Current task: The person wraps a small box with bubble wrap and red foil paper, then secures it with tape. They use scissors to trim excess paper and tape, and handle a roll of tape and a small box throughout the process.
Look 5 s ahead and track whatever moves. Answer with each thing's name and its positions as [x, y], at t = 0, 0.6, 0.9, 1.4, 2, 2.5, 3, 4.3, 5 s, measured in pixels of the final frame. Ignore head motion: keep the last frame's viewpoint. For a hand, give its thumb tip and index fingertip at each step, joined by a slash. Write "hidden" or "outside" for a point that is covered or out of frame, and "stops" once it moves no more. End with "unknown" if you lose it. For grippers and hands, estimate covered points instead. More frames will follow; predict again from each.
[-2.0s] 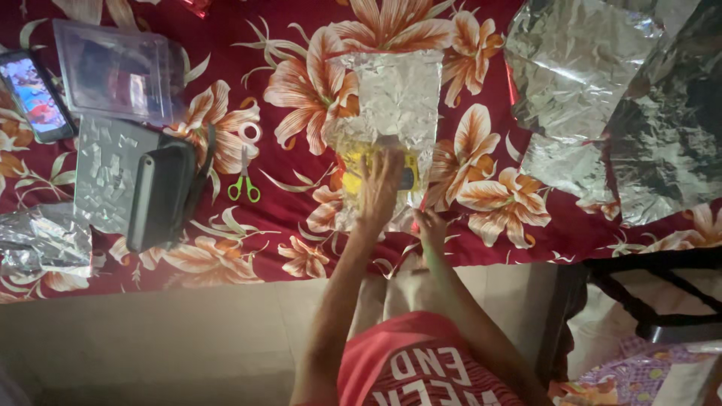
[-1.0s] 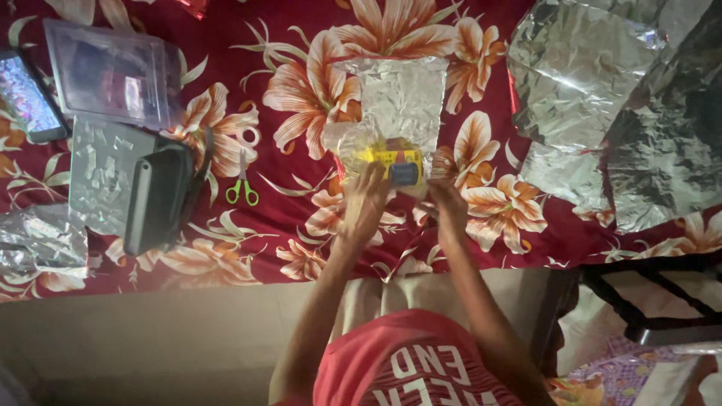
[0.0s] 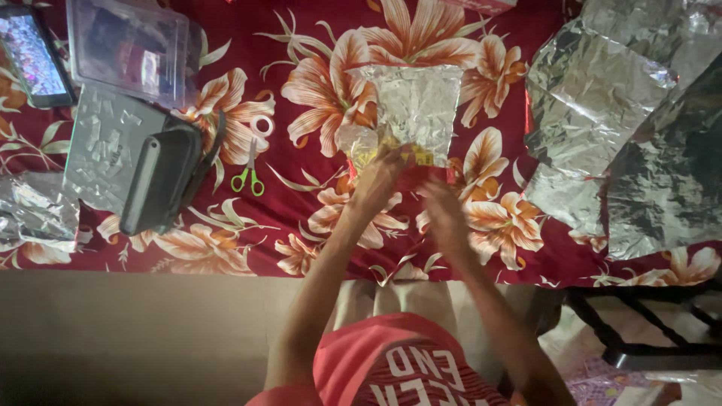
red and silver foil wrapping sheet: [412, 126] [405, 134] [405, 132] [401, 127] [429, 146] [447, 172] [433, 191] [420, 182] [418, 184]
small yellow box in bubble wrap: [397, 158] [393, 160] [392, 160] [389, 162] [413, 171] [403, 166] [402, 174] hidden [395, 173]
left hand: [397, 177]/[407, 162] [323, 159]/[327, 157] [353, 166]/[355, 152] [387, 196]/[393, 170] [409, 84]/[428, 52] [420, 178]/[430, 173] [413, 206]/[420, 194] [400, 152]/[394, 151] [383, 168]/[375, 159]
right hand: [428, 202]/[429, 188] [398, 207]/[404, 174] [400, 206]/[402, 175] [412, 208]/[416, 181] [416, 210]/[419, 178] [410, 214]/[411, 193] [457, 214]/[470, 200] [429, 208]/[427, 186] [424, 213]/[425, 188]

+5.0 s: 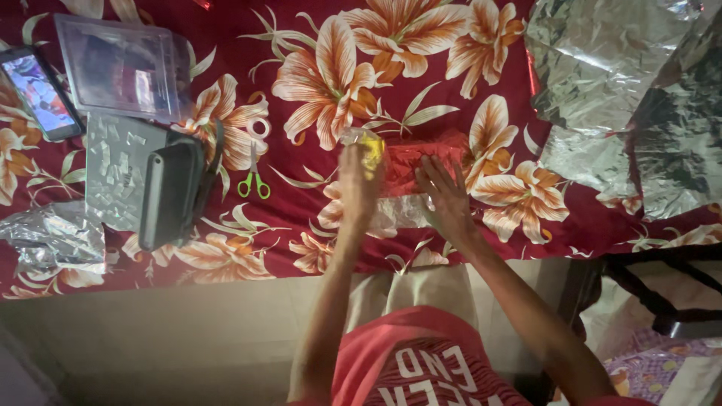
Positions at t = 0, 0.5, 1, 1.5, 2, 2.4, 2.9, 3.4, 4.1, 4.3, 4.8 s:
red and silver foil wrapping sheet: [411, 167] [410, 168] [415, 163] [404, 169] [404, 166] [404, 160] [408, 159] [396, 154] [397, 160] [394, 164] [390, 173]
small yellow box in bubble wrap: [386, 159] [385, 159] [385, 157] [382, 162] [380, 164] [378, 157] [377, 155] [369, 155] [375, 158] [374, 160] [367, 168]
left hand: [372, 155]/[363, 148] [378, 161]/[372, 152] [398, 173]/[406, 165] [399, 211]/[416, 198] [401, 195]/[406, 183] [393, 169]/[401, 157] [388, 162]/[399, 157] [386, 174]/[387, 160] [360, 164]/[363, 166] [356, 174]/[355, 168] [401, 193]/[367, 173]
right hand: [421, 196]/[418, 170] [426, 198]/[414, 170] [425, 187]/[417, 168] [438, 169]/[414, 139] [426, 182]/[413, 142] [432, 175]/[420, 143] [469, 146]/[465, 145] [406, 185]/[396, 170] [405, 184]/[395, 167] [404, 185]/[394, 168] [408, 188]/[395, 174]

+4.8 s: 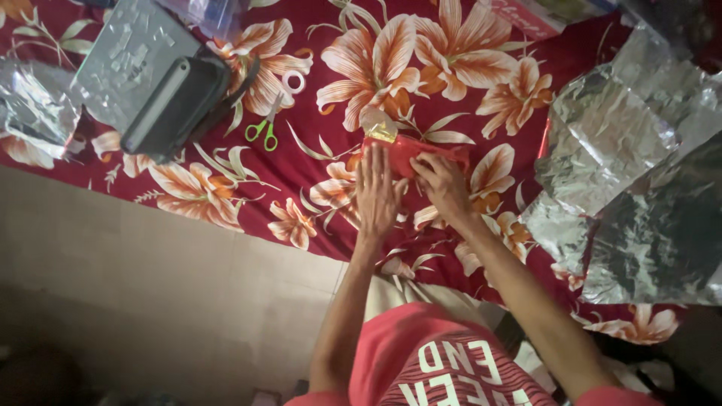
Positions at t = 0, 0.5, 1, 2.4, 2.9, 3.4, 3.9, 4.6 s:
red and silver foil wrapping sheet: [411, 158] [408, 159] [411, 161] [401, 156] [409, 150] [395, 143] [383, 140] [383, 140]
small yellow box in bubble wrap: [393, 144] [394, 144] [394, 147] [392, 141] [399, 135] [381, 131] [362, 123] [362, 123]
small roll of tape: [293, 81] [293, 81] [293, 81] [293, 81] [293, 81] [278, 66] [340, 146] [315, 175]
left hand: [411, 181]/[387, 149] [424, 189]/[398, 163] [424, 181]/[404, 153] [415, 177]/[415, 147] [302, 129]/[291, 100] [285, 69]/[276, 43] [349, 159]/[331, 103] [224, 112]/[219, 87]
right hand: [418, 180]/[413, 161] [420, 184]/[411, 162] [432, 183]/[417, 167] [423, 177]/[419, 153] [420, 173]/[422, 145] [402, 166]/[407, 140] [357, 149]/[356, 140] [317, 165]/[311, 159]

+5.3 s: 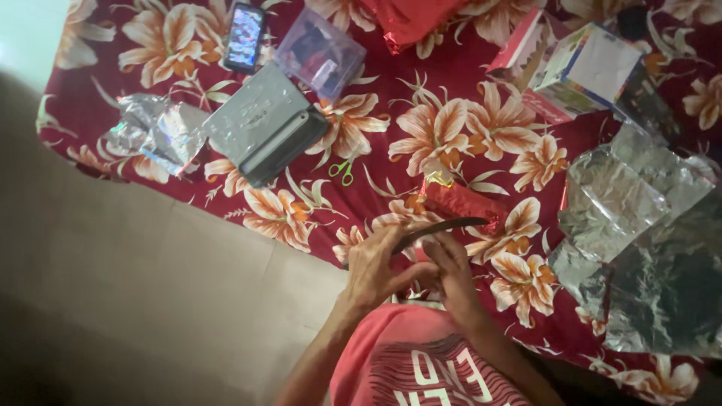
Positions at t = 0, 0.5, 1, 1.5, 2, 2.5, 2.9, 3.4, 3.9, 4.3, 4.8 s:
small roll of tape: [423, 253] [431, 259] [431, 262] [435, 259] [445, 250] [442, 254] [436, 232] [419, 232] [415, 261] [422, 252] [417, 246]
green-handled scissors: [344, 168] [344, 168] [344, 168] [344, 168] [344, 168] [344, 168] [344, 168] [344, 168] [344, 168] [344, 168] [359, 195]
dark curved knife: [426, 230] [427, 245] [431, 242] [434, 246] [433, 239] [440, 245] [447, 253] [426, 233] [412, 203] [374, 158] [326, 154]
left hand: [433, 267]/[415, 218] [440, 275]/[420, 257] [445, 284]/[418, 249] [448, 277]/[418, 258] [439, 266]/[417, 249] [429, 255]/[425, 255] [435, 259]/[430, 258] [412, 243]/[415, 238] [398, 215]/[404, 223] [369, 177]/[370, 189] [362, 200]/[357, 184]
right hand: [426, 241]/[416, 225] [437, 248]/[426, 237] [439, 250]/[426, 247] [446, 246]/[432, 237] [456, 241]/[446, 232] [451, 240]/[435, 236] [442, 224]/[436, 216] [420, 228]/[423, 219] [412, 254]/[423, 228] [413, 245]/[407, 218] [407, 242]/[401, 219]

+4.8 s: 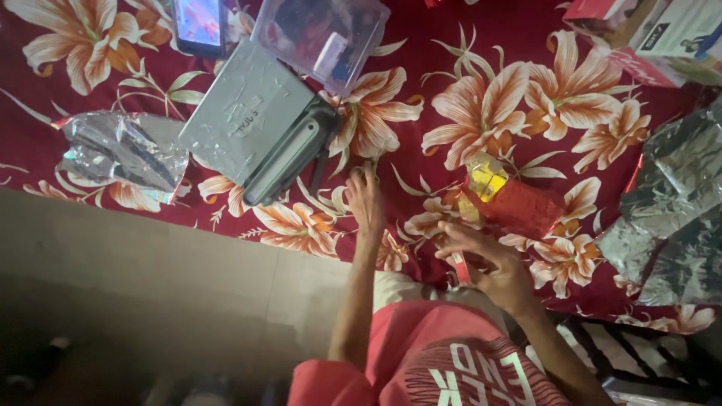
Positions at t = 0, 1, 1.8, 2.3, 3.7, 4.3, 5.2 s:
small roll of tape: [461, 268] [509, 311] [535, 331] [528, 325] [521, 256] stops
green-handled scissors: [368, 171] [476, 341] [515, 366] [498, 331] [367, 193] stops
left hand: [372, 176]/[365, 160] [457, 342]/[464, 321] [501, 372]/[499, 347] [469, 333]/[475, 320] [487, 247]/[502, 236] [480, 256]/[487, 247] [496, 235]/[509, 223]
right hand: [452, 271]/[443, 246] [517, 327]/[508, 294] [551, 344]/[537, 321] [536, 338]/[520, 295] [502, 229]/[519, 214] [503, 209]/[510, 191] [493, 238]/[500, 218]

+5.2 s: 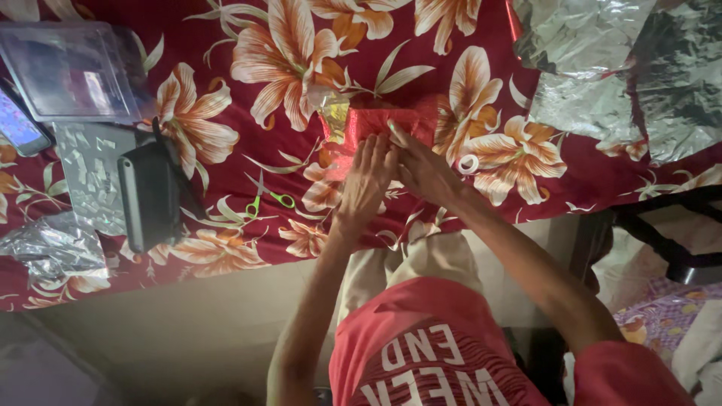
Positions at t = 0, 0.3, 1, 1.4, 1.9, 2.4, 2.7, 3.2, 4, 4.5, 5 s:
red and silver foil wrapping sheet: [381, 132] [385, 130] [391, 130] [389, 131] [393, 120] [409, 110] [409, 110] [398, 115] [379, 121] [386, 112] [387, 112]
small yellow box in bubble wrap: [354, 124] [358, 121] [365, 120] [360, 121] [365, 109] [377, 98] [375, 98] [361, 105] [353, 112] [360, 109] [359, 108]
left hand: [387, 167]/[389, 148] [385, 172]/[387, 154] [368, 183]/[372, 169] [367, 178]/[380, 153] [367, 141]/[377, 127] [371, 121]/[377, 115] [371, 111]/[385, 107] [369, 109]/[378, 103] [397, 118]/[403, 106] [380, 125]/[379, 123] [384, 119]/[379, 118]
right hand: [397, 169]/[391, 145] [398, 188]/[405, 151] [445, 188]/[422, 141] [413, 177]/[412, 164] [421, 149]/[413, 139] [437, 127]/[439, 121] [439, 123]/[441, 114] [392, 151]/[393, 128] [394, 151]/[389, 137] [399, 149]/[390, 127] [397, 146]/[394, 138]

